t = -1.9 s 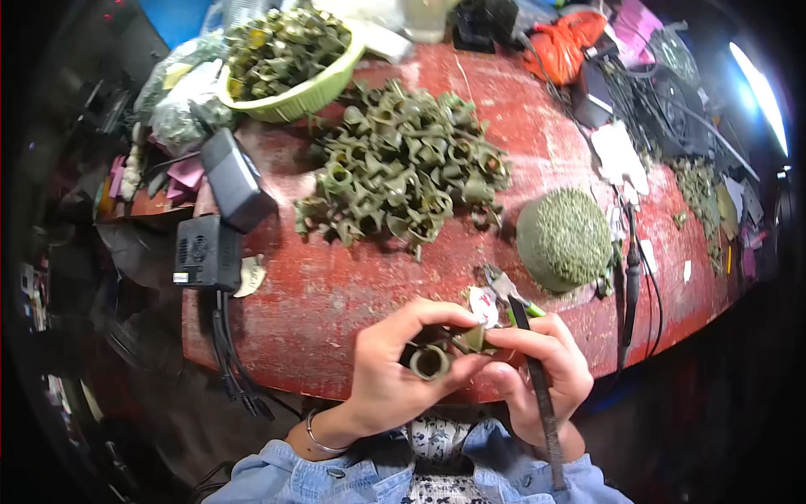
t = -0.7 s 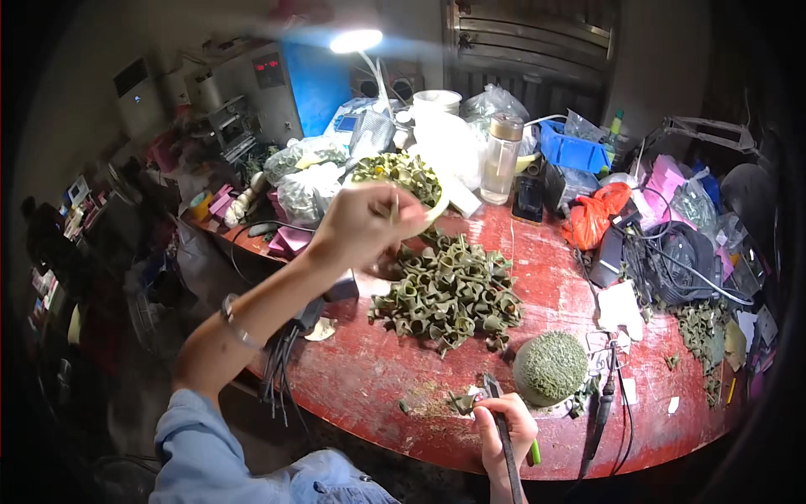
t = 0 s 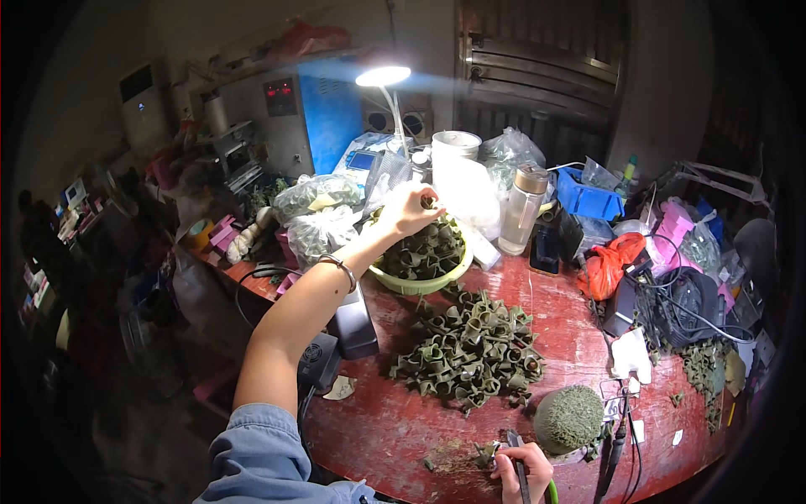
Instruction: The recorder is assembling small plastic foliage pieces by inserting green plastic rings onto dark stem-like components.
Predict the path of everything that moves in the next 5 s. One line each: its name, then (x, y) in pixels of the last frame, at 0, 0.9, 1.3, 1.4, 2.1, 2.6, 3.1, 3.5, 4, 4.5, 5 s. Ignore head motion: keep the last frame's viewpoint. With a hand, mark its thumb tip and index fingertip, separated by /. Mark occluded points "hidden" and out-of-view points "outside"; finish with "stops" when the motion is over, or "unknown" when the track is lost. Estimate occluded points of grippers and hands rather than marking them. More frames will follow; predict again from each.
dark metal trimming knife: (520, 471) (522, 483) (551, 494) (551, 499) (562, 472) (554, 463) (549, 466) (542, 479) (538, 475) (544, 479) (528, 490)
olive plastic ring piece with stem: (485, 455) (484, 458) (517, 447) (522, 457) (497, 460) (503, 466) (502, 477) (500, 473) (498, 469) (488, 457) (481, 447)
left hand: (444, 209)/(434, 200) (434, 177)/(425, 179) (551, 378)/(550, 344) (529, 447)/(536, 403) (487, 472)/(505, 443) (494, 472)/(513, 451) (496, 478)/(508, 462) (497, 474)/(507, 457) (497, 471)/(505, 453) (490, 457)/(492, 436) (484, 446)/(462, 438)
right hand: (503, 454)/(503, 451) (502, 456)/(504, 455) (533, 457)/(531, 458) (530, 463)/(529, 462) (543, 467)/(545, 437) (525, 479)/(518, 463) (519, 472)/(524, 457) (507, 478)/(514, 463) (522, 475)/(520, 465) (523, 477)/(526, 463) (489, 486)/(503, 469)

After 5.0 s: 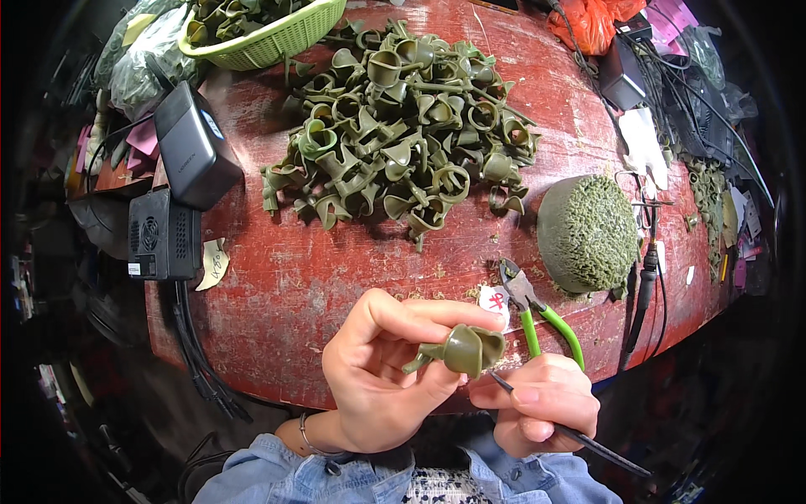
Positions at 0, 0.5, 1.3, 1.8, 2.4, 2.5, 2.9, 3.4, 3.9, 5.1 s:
dark metal trimming knife: (569, 432) (572, 425) (565, 430) (574, 429) (594, 414) (592, 413) (604, 395) (608, 406) (615, 401) (562, 387)
olive plastic ring piece with stem: (466, 349) (467, 348) (467, 343) (467, 347) (466, 353) (464, 355) (467, 365) (473, 372) (473, 373) (505, 342)
left hand: (472, 347)/(422, 328) (473, 340)/(427, 325) (467, 341)/(479, 317) (466, 342)/(483, 326) (464, 347)/(494, 329) (469, 349)/(492, 340) (475, 356)/(494, 359) (475, 360)/(502, 368) (478, 364)/(506, 362) (491, 363)/(484, 297)
right hand: (496, 418)/(518, 388) (495, 415)/(518, 385) (488, 425)/(506, 392) (494, 415)/(513, 387) (547, 428)/(526, 376) (544, 430)/(517, 381) (566, 413)/(540, 368) (571, 431)/(545, 386) (567, 430)/(539, 385) (495, 348)/(530, 324)

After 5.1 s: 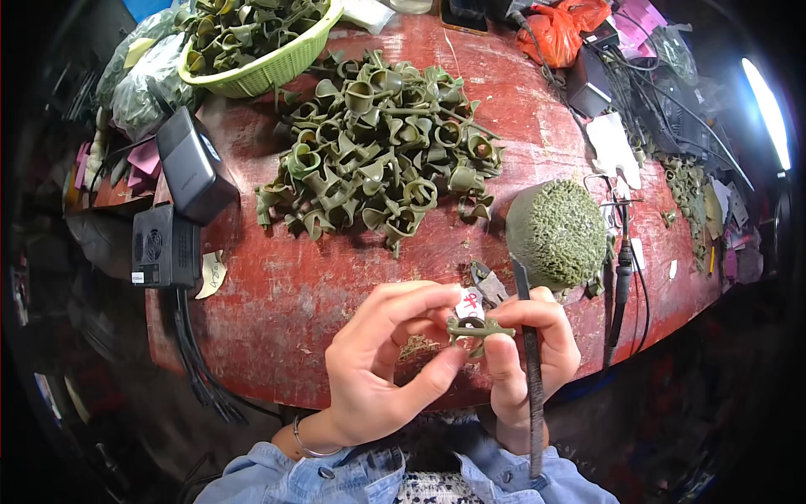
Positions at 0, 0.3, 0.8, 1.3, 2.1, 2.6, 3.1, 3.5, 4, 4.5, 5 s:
dark metal trimming knife: (533, 372) (526, 366) (517, 378) (516, 390) (551, 413) (547, 412) (549, 412) (552, 399) (557, 387) (573, 379) (563, 379)
olive plastic ring piece with stem: (474, 331) (447, 323) (452, 355) (424, 347) (433, 351) (434, 347) (438, 346) (438, 341) (444, 333) (460, 357) (457, 350)
left hand: (463, 352)/(450, 291) (453, 349)/(430, 284) (435, 356)/(441, 293) (465, 381)/(434, 300) (465, 395)/(437, 310) (471, 397)/(424, 299) (479, 390)/(430, 298) (468, 372)/(439, 302) (446, 350)/(432, 324) (453, 375)/(429, 317) (448, 366)/(444, 306)
right hand: (466, 339)/(496, 315) (479, 336)/(488, 323) (462, 352)/(482, 323) (463, 360)/(494, 314) (463, 400)/(475, 368) (452, 402)/(469, 366) (459, 401)/(476, 368) (480, 379)/(503, 352) (503, 360)/(498, 340) (522, 372)/(513, 357) (519, 378)/(508, 359)

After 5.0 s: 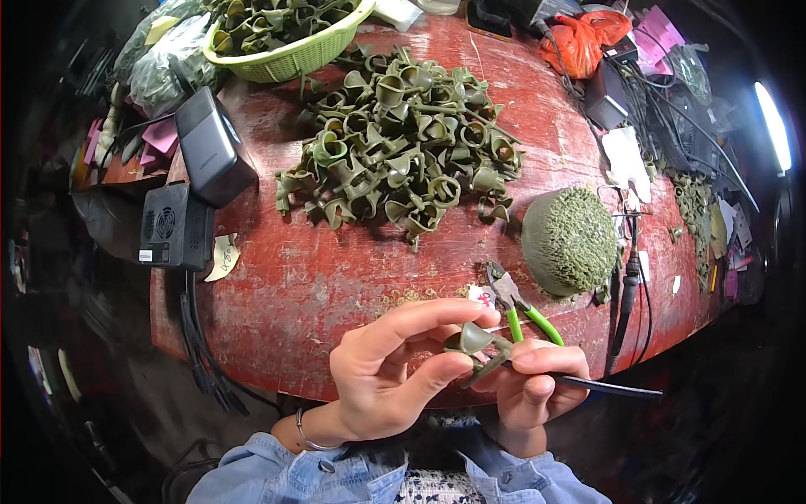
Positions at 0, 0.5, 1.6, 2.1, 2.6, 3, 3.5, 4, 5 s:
dark metal trimming knife: (577, 381) (569, 381) (571, 387) (563, 396) (536, 409) (554, 409) (572, 408) (559, 410) (570, 390)
left hand: (467, 362)/(468, 302) (465, 359)/(460, 306) (446, 318)/(472, 310) (445, 306)/(473, 313) (454, 316)/(475, 307) (455, 315)/(471, 306) (457, 324)/(464, 306) (447, 322)/(469, 299) (479, 367)/(480, 319)
right hand: (534, 378)/(523, 358) (526, 376)/(517, 361) (521, 379)/(512, 357) (526, 391)/(527, 354) (491, 376)/(511, 357) (502, 386)/(507, 357) (529, 390)/(525, 360) (521, 388)/(518, 359) (559, 393)/(534, 356)

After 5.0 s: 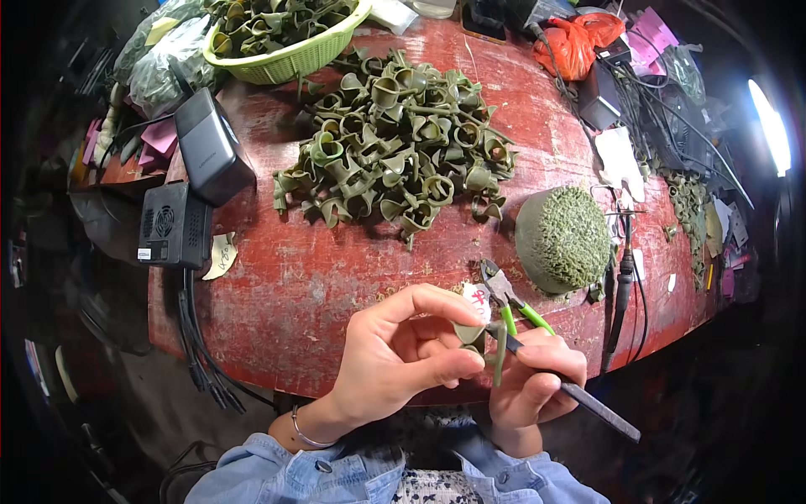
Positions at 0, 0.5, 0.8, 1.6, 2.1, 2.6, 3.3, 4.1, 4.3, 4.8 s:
dark metal trimming knife: (563, 384) (574, 387) (572, 388) (567, 392) (498, 270) (507, 350) (562, 390) stops
olive plastic ring piece with stem: (481, 340) (474, 386) (474, 356) (464, 343) (428, 310) (376, 320) (394, 332) stops
olive plastic ring piece with stem: (486, 205) (486, 205) (486, 205) (486, 205) (490, 212) (455, 289) (449, 322) (451, 328) stops
left hand: (472, 363)/(472, 316) (472, 422)/(462, 332) (472, 379)/(476, 309) (464, 328)/(480, 304) (418, 299)/(431, 271) (422, 308)/(425, 259) (447, 345)/(445, 296) (448, 343)/(447, 304) (444, 340)/(444, 304) (443, 339)/(454, 307)
right hand: (552, 388)/(527, 352) (551, 372)/(557, 353) (557, 390)/(550, 355) (536, 383)/(513, 356) (497, 232)/(515, 224) (475, 308)/(486, 286) (519, 400)/(515, 352) (508, 391)/(510, 349) (506, 398)/(508, 353) (509, 399)/(510, 353)

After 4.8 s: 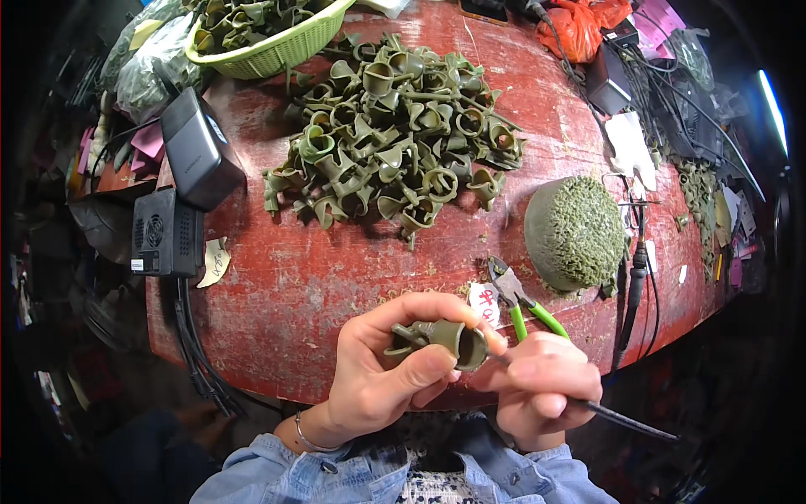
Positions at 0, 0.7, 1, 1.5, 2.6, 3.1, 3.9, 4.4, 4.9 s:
dark metal trimming knife: (579, 401) (598, 398) (594, 391) (603, 392) (614, 384) (558, 439) (543, 442) (560, 407) (562, 408)
olive plastic ring piece with stem: (401, 346) (411, 346) (412, 349) (414, 353) (415, 352) (409, 337) (411, 336) (423, 343) (426, 351)
olive plastic ring piece with stem: (456, 344) (462, 351) (462, 357) (465, 363) (465, 365) (461, 340) (463, 337) (472, 348) (473, 363)
left hand: (448, 354)/(460, 313) (449, 351)/(473, 320) (447, 355)/(482, 338) (448, 360)/(488, 339) (446, 355)/(489, 339) (439, 338)/(473, 310) (446, 337)/(471, 305) (455, 341)/(484, 324) (455, 349)/(486, 339)
right hand: (519, 414)/(521, 366) (551, 418)/(527, 367) (548, 413)/(527, 367) (561, 416)/(532, 374) (586, 403)/(538, 364) (491, 421)/(494, 382) (487, 424)/(496, 378) (509, 405)/(501, 363) (529, 393)/(521, 345)

